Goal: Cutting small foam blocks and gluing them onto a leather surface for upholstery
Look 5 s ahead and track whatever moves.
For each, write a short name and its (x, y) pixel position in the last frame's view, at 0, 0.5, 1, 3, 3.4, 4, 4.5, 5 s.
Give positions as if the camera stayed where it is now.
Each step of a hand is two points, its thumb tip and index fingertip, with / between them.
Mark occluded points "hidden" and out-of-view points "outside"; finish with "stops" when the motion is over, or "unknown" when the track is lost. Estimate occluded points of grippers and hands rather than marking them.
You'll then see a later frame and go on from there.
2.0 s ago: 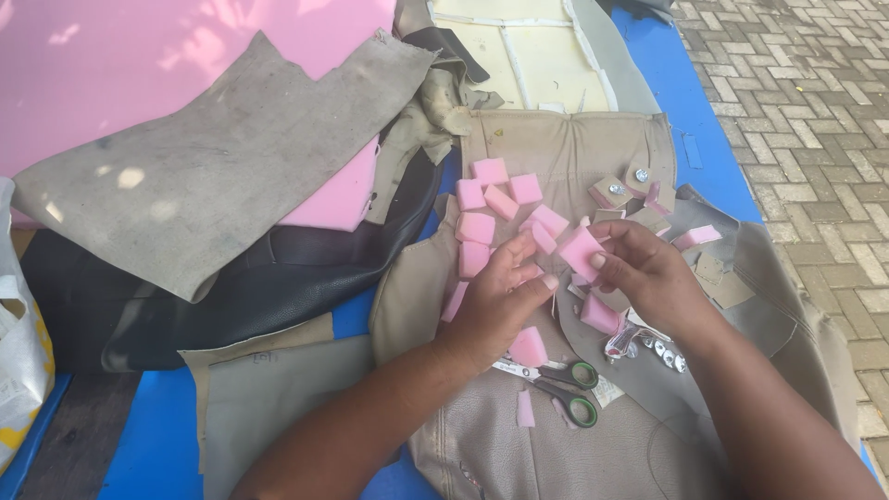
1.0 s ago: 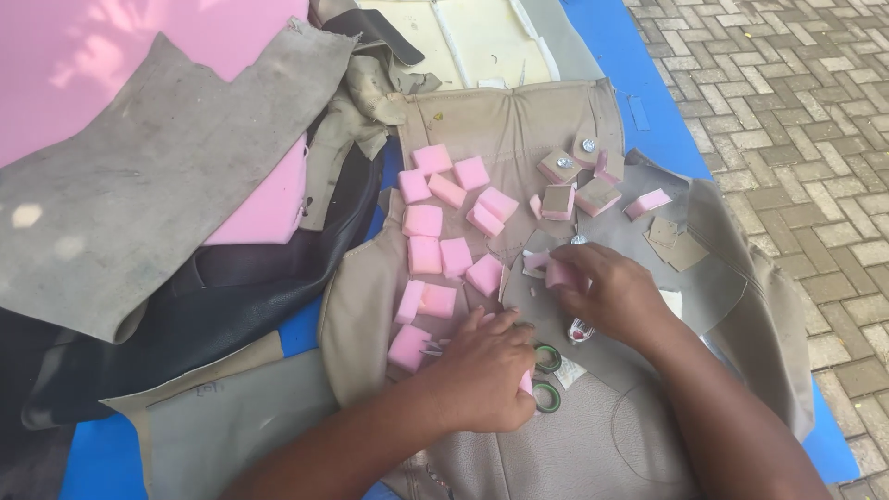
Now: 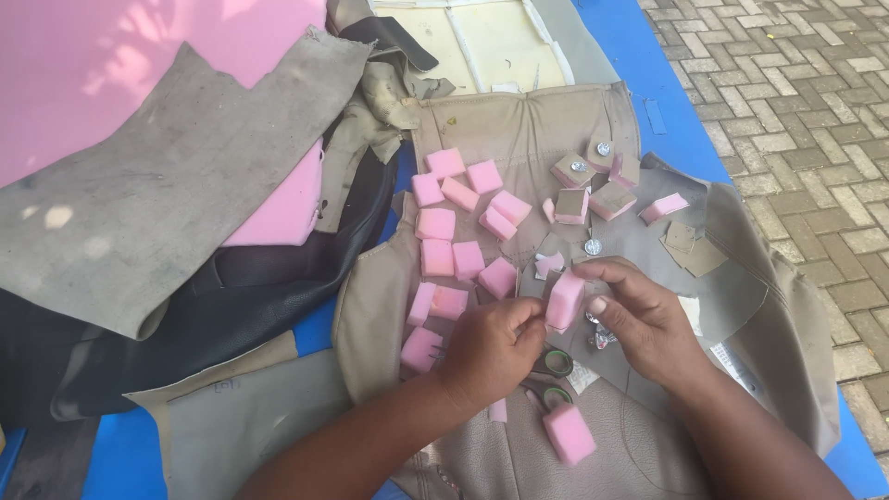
scissors with black and green handles: (545, 375) (545, 375) (545, 375) (545, 375) (545, 375) (545, 375) (516, 371) (547, 353)
pink foam block: (564, 300) (562, 299) (611, 269) (621, 428) stops
pink foam block: (497, 276) (497, 276) (497, 276) (497, 276) (505, 285) (518, 299) (498, 282) (493, 291)
needle with dark thread: (650, 320) (661, 333) hidden (757, 308) (671, 324) hidden hidden hidden
left hand: (541, 321)/(543, 322) (537, 317)/(540, 335) (537, 320)/(555, 315) (543, 340)/(555, 341) (517, 346)/(539, 257) (509, 293)/(483, 222) (505, 295)/(512, 274) (505, 300)/(510, 284)
right hand: (594, 296)/(580, 270) (655, 244)/(651, 224) (617, 272)/(620, 237) (805, 264)/(795, 251) (675, 331)/(666, 300) (531, 328)/(534, 277) (558, 384)/(563, 374) (595, 376)/(605, 363)

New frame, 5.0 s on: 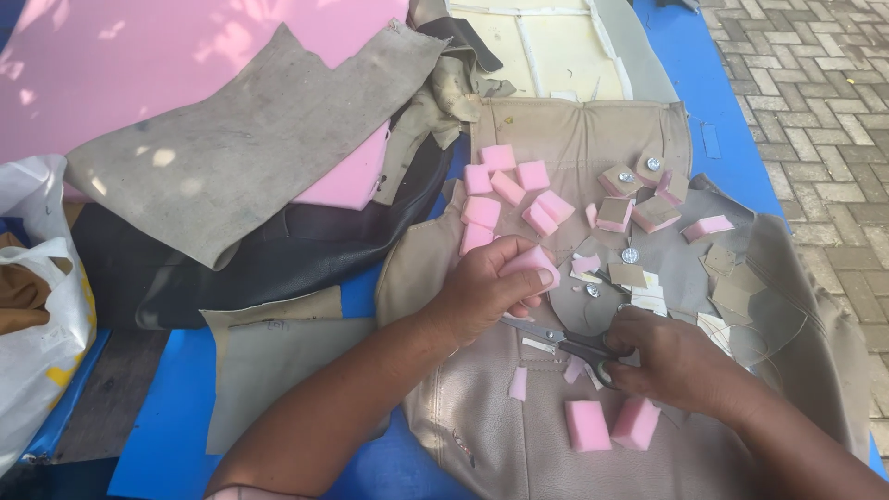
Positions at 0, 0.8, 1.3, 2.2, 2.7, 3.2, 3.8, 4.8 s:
scissors with black and green handles: (572, 346) (606, 295) (570, 312) (562, 319) (568, 320) (571, 313) (581, 309) (588, 300)
pink foam block: (533, 268) (561, 369) stops
pink foam block: (476, 239) (496, 250) (511, 259) (511, 273) (520, 284) (527, 284) (523, 275) (510, 272)
left hand: (543, 278)/(549, 268) (500, 262)/(530, 252) (527, 273)/(515, 244) (529, 283)/(515, 258) (534, 295)/(521, 264) (536, 294)/(531, 259) (532, 287)/(520, 232) (498, 279)/(504, 218)
right hand: (616, 374)/(628, 363) (609, 344)/(614, 334) (579, 375)/(603, 351) (573, 370)/(607, 350) (575, 376)/(602, 356) (572, 359)/(603, 360) (584, 353)/(610, 351) (588, 356)/(610, 345)

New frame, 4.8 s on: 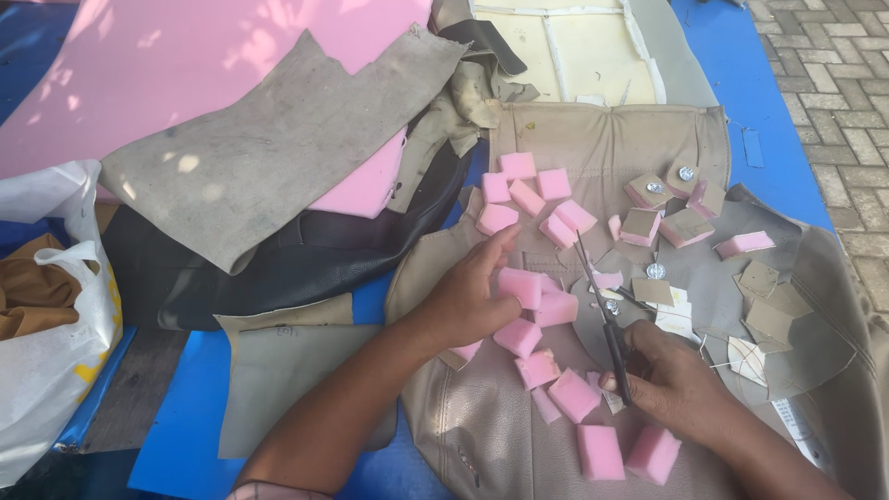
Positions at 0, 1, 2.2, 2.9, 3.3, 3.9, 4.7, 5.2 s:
scissors with black and green handles: (606, 317) (585, 336) (578, 343) (583, 347) (583, 344) (604, 325) (613, 318) (601, 328)
pink foam block: (521, 287) (517, 288) (529, 294) (521, 296) (522, 296) (514, 264) (485, 293) (485, 293)
pink foam block: (497, 219) (497, 219) (497, 219) (497, 219) (497, 219) (497, 219) (509, 255) (516, 277)
left hand: (508, 294)/(516, 230) (532, 297)/(535, 279) (552, 313)/(551, 292) (531, 314)/(530, 285) (536, 317)/(530, 286) (519, 274)/(508, 244) (489, 229)/(506, 224) (518, 271)/(533, 255)
right hand: (604, 377)/(628, 365) (596, 399)/(626, 372) (578, 395)/(614, 375) (592, 407)/(618, 374) (599, 396)/(626, 373) (600, 380)/(630, 369) (606, 377)/(634, 364) (601, 387)/(624, 359)

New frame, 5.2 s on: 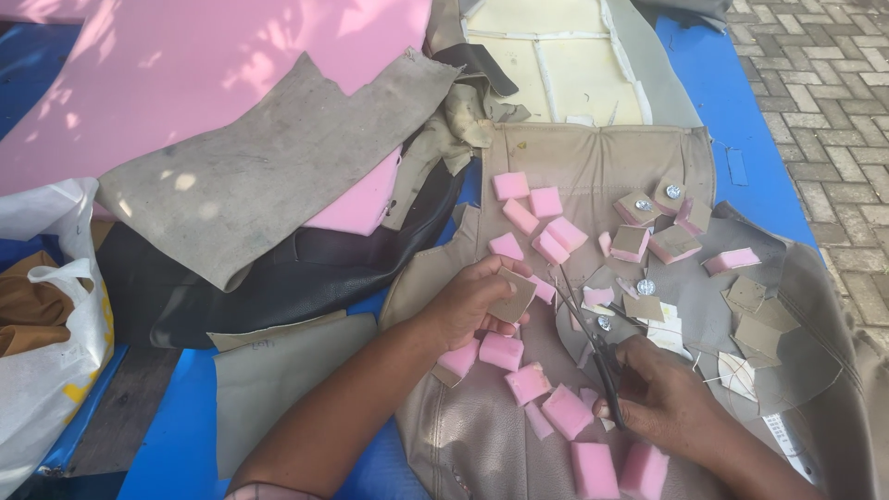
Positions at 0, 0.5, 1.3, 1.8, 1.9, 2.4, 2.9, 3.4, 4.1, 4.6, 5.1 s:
scissors with black and green handles: (596, 346) (615, 339) (616, 335) (582, 359) (574, 363) (558, 362) (556, 360) (587, 354) (588, 362) (606, 345) (619, 337)
pink foam block: (506, 247) (511, 254) (505, 280) (505, 280) (505, 280) (505, 280) (505, 280) (505, 280) (505, 280) (511, 283) (543, 276)
pink foam block: (511, 185) (511, 185) (530, 235) (508, 311) (504, 310) (501, 311) (503, 317) (506, 325) (512, 321) (537, 327) (537, 327)
left hand: (513, 290)/(528, 274) (500, 266)/(524, 245) (545, 251)/(535, 215) (528, 322)/(517, 287) (523, 321)/(516, 293) (517, 319)/(509, 293) (523, 327)/(510, 303) (509, 337)/(510, 307) (505, 338)/(520, 313) (492, 289)/(507, 267) (534, 289)/(545, 265)
right hand: (598, 406)/(619, 377) (608, 393)/(623, 375) (608, 397)/(611, 371) (585, 411)/(610, 393) (573, 421)/(603, 402) (559, 420)/(600, 407) (557, 421)/(597, 409) (578, 401)/(599, 401) (588, 414)/(617, 396) (603, 399)/(627, 387) (610, 394)/(629, 385)

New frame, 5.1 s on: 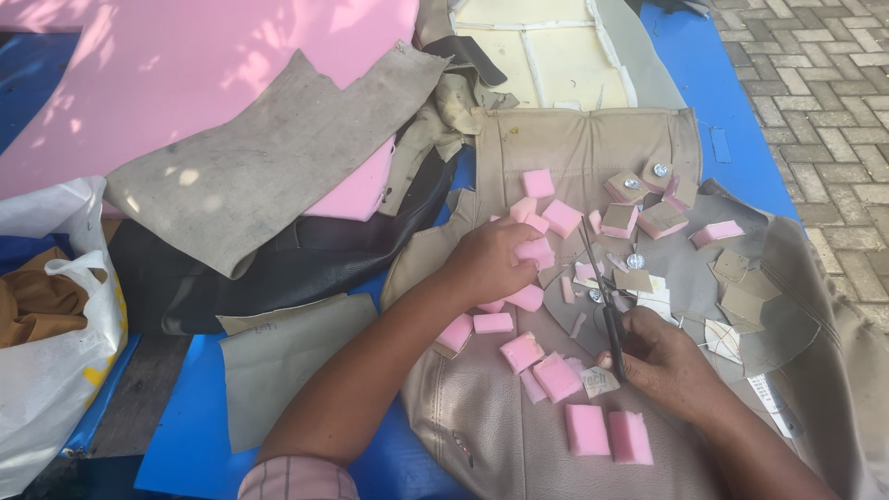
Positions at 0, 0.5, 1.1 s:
scissors with black and green handles: (608, 306) (571, 333) (571, 331)
pink foam block: (533, 250) (521, 283) (518, 287)
left hand: (526, 263)/(536, 241) (531, 294)/(529, 266) (531, 292)/(530, 278)
right hand: (601, 359)/(619, 350) (573, 386)/(599, 364) (578, 379)/(613, 369)

